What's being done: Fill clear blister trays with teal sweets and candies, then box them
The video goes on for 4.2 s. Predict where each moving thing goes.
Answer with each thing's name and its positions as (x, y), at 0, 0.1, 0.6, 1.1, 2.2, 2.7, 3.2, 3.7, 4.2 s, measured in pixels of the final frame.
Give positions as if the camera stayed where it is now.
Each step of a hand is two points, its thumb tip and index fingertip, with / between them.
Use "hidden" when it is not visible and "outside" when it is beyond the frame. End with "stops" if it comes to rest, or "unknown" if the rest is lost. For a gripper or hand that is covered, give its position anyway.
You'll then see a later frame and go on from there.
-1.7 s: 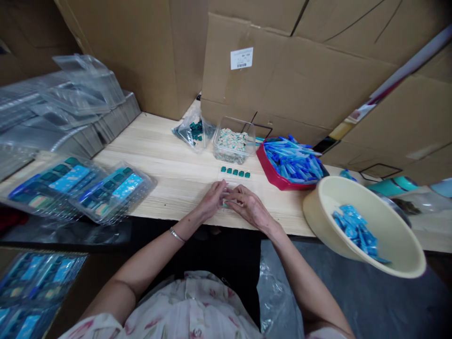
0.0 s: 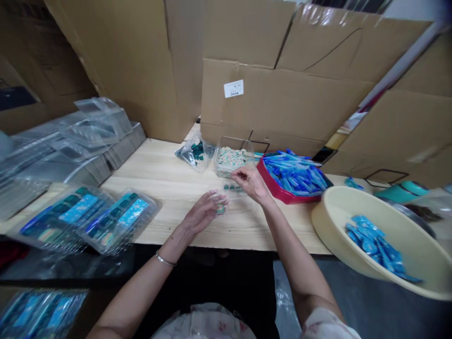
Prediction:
clear blister tray: (230, 199) (233, 201) (237, 199) (254, 208) (243, 213) (236, 202) (229, 203) (225, 218) (192, 235)
blue sachet: hidden hidden hidden hidden (245, 211) (244, 204) (236, 206) (231, 222) (200, 236)
blue and teal candy tube: hidden hidden hidden hidden hidden hidden hidden (225, 202) (191, 217)
small beige and green packet: (220, 209) (221, 208) (220, 202) (235, 211) (233, 217) (224, 210) (215, 209) (207, 225) (174, 245)
left hand: (219, 208)/(218, 193) (220, 206)/(219, 192) (223, 194)/(222, 187) (235, 197)/(239, 193) (230, 203)/(229, 198) (223, 198)/(222, 194) (213, 195)/(215, 192) (204, 209)/(209, 204) (173, 231)/(176, 225)
right hand: (233, 175)/(231, 176) (237, 166)/(233, 165) (284, 178)/(279, 167) unknown

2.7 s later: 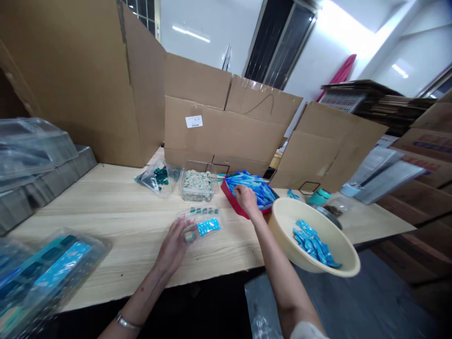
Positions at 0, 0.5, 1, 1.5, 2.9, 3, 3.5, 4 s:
clear blister tray: (201, 225) (195, 228) (190, 245) (152, 275) (109, 284) (71, 284) (38, 278) (44, 276)
blue sachet: (208, 226) (201, 229) (196, 248) (161, 274) (127, 277) (91, 274) (56, 269) (64, 266)
blue and teal candy tube: hidden hidden (190, 227) (151, 252) (99, 259) (56, 260) (18, 265) (29, 266)
small beige and green packet: (189, 236) (179, 237) (170, 257) (126, 295) (81, 323) (31, 334) (12, 315) (15, 315)
teal square sweet: (193, 211) (193, 211) (193, 211) (193, 211) (88, 285) (37, 293) hidden hidden
teal square sweet: (198, 211) (198, 211) (198, 211) (198, 211) (108, 269) (64, 272) hidden hidden
teal square sweet: (205, 211) (205, 211) (205, 211) (205, 211) (124, 256) (85, 255) hidden hidden
teal square sweet: (210, 211) (210, 211) (210, 211) (210, 211) (138, 244) (102, 242) hidden hidden
teal square sweet: (216, 211) (216, 211) (216, 211) (216, 211) (150, 234) (117, 230) hidden hidden
stack of filled blister trays: (48, 275) (48, 275) (48, 275) (48, 275) (48, 275) (48, 275) (48, 275) (64, 278)
left hand: (187, 222)/(187, 218) (177, 221)/(180, 218) (167, 239)/(172, 232) (126, 275)/(130, 267) (60, 303)/(66, 297) outside outside outside/(37, 297)

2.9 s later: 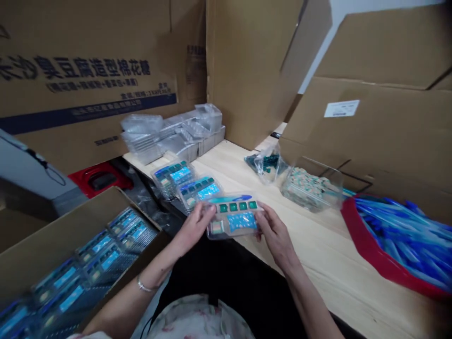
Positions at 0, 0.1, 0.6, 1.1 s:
clear blister tray: (232, 218) (217, 203) (201, 190) (203, 191)
blue sachet: (242, 221) (226, 204) (206, 191) (210, 191)
blue and teal candy tube: (230, 199) (215, 186) (198, 179) (201, 182)
small beige and green packet: (217, 226) (202, 213) (192, 200) (193, 200)
teal square sweet: (214, 209) (198, 197) hidden hidden
teal square sweet: (223, 208) (208, 195) hidden hidden
teal square sweet: (233, 207) (217, 192) hidden hidden
teal square sweet: (243, 205) (226, 190) hidden hidden
teal square sweet: (252, 204) (235, 188) hidden hidden
stack of filled blister trays: (197, 193) (197, 193) (197, 193) (206, 198)
left hand: (216, 208)/(215, 208) (198, 197)/(195, 204) (187, 187)/(180, 197) (187, 189)/(198, 199)
right hand: (257, 212)/(255, 202) (239, 195)/(239, 186) (215, 181)/(215, 179) (218, 182)/(212, 187)

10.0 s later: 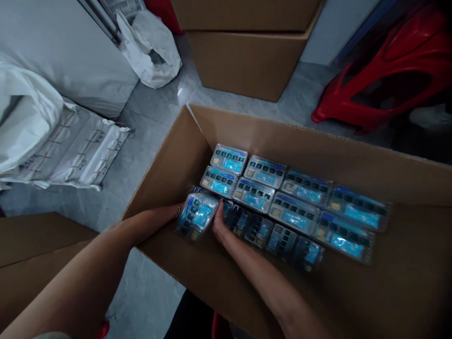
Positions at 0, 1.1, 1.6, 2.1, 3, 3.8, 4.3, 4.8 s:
stack of filled blister trays: hidden hidden (196, 203) (197, 203) (192, 218) (192, 218) hidden hidden

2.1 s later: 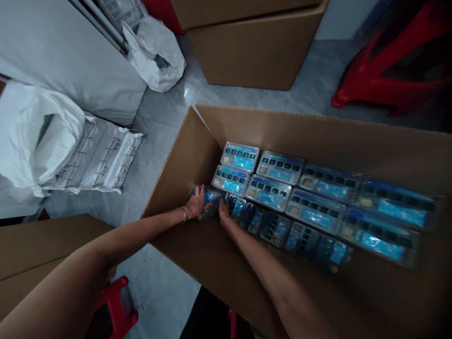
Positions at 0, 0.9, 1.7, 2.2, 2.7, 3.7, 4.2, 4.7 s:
stack of filled blister trays: (210, 203) (206, 219) (206, 219) hidden hidden hidden hidden hidden
left hand: (213, 202)/(203, 185) outside outside unknown

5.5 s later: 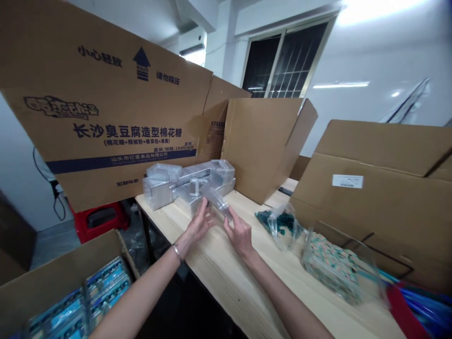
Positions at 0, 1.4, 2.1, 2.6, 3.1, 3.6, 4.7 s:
stack of empty clear trays: (215, 204) (242, 291) (203, 285) (200, 283) (200, 286) (203, 287) (208, 293)
left hand: (205, 202)/(217, 205) (253, 293)/(237, 253) (202, 279)/(206, 272) (212, 281)/(201, 250) (211, 284)/(204, 255) (212, 282)/(207, 256) (217, 295)/(208, 256)
right hand: (227, 220)/(226, 207) (254, 282)/(252, 282) (231, 238)/(226, 237) (206, 270)/(205, 269) (208, 268)/(205, 272) (211, 263)/(208, 266) (218, 258)/(215, 263)

